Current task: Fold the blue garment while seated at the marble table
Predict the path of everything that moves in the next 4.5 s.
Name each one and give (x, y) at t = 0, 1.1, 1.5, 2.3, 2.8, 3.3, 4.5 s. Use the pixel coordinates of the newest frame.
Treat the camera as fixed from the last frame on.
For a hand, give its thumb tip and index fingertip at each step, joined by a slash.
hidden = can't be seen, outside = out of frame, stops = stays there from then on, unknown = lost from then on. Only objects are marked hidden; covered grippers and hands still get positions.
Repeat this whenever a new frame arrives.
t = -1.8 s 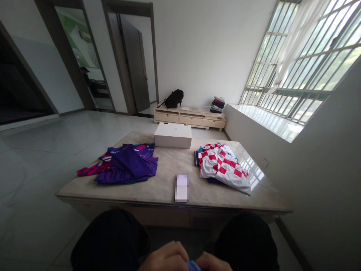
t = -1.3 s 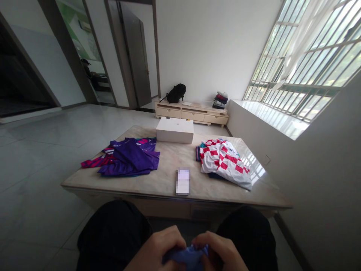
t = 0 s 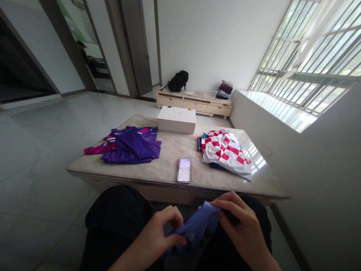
blue garment: (196, 227) (204, 230) (200, 217) (195, 222) (193, 229) (196, 232) (193, 229)
left hand: (185, 238)/(180, 232) (164, 224)/(174, 219) (168, 200)/(172, 203) (165, 208)/(169, 212) (159, 224)/(165, 232) (165, 228)/(171, 225) (162, 215)/(175, 201)
right hand: (219, 210)/(212, 208) (239, 212)/(231, 206) (232, 201)/(232, 199) (227, 211)/(229, 206) (220, 219)/(224, 221) (223, 227)/(225, 226) (224, 220)/(223, 224)

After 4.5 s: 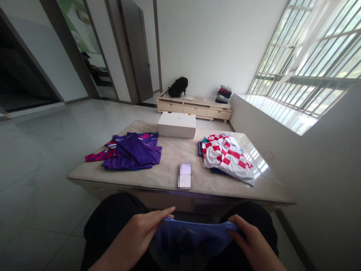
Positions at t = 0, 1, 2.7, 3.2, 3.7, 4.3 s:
blue garment: (195, 239) (197, 252) (203, 236) (223, 163) (269, 98) (248, 168)
left hand: (163, 224)/(176, 210) (188, 225)/(195, 237) unknown
right hand: (227, 229)/(226, 233) (218, 250)/(212, 253) (225, 226)/(220, 223) (250, 118)/(248, 116) (299, 84)/(295, 81) (258, 147)/(255, 146)

